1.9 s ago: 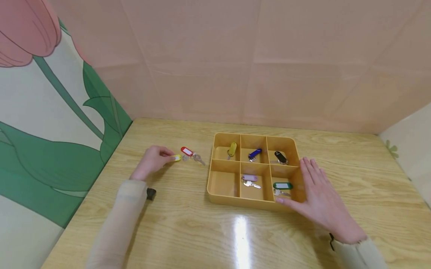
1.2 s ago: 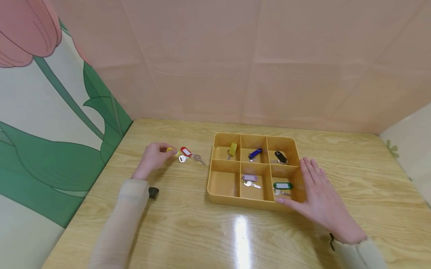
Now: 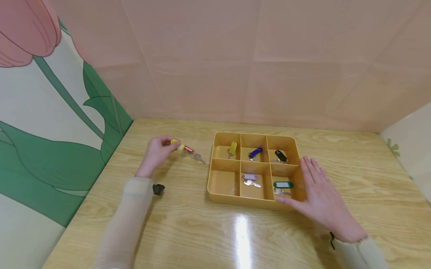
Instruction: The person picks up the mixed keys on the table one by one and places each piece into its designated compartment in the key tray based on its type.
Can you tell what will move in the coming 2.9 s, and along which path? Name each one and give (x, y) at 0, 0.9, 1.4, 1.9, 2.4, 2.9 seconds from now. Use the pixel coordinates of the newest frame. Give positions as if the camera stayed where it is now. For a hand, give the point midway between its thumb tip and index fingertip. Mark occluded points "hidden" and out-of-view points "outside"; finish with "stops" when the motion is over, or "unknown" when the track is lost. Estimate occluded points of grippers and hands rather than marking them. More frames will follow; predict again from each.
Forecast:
key with yellow tag: (180, 146) (183, 142) (187, 140) (189, 136) (193, 133) hidden
left hand: (186, 142) (190, 138) (193, 135) (196, 131) (200, 127) unknown

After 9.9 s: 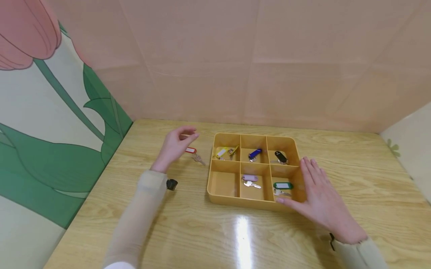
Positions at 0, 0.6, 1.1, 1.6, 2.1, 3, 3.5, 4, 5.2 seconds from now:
left hand: (205, 132) (201, 135) (200, 139) (199, 144) (196, 150) (199, 151) (199, 147) (198, 143) (199, 140)

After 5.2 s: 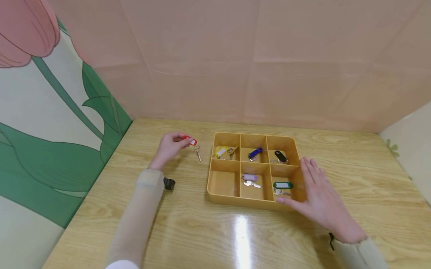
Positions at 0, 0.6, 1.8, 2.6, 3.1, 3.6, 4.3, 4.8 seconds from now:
key with red tag: (195, 145) (195, 145) (196, 144) (197, 141) (197, 140) (199, 137) (205, 138) hidden
left hand: (198, 139) (198, 139) (199, 138) (200, 135) (200, 134) (202, 131) (208, 132) unknown

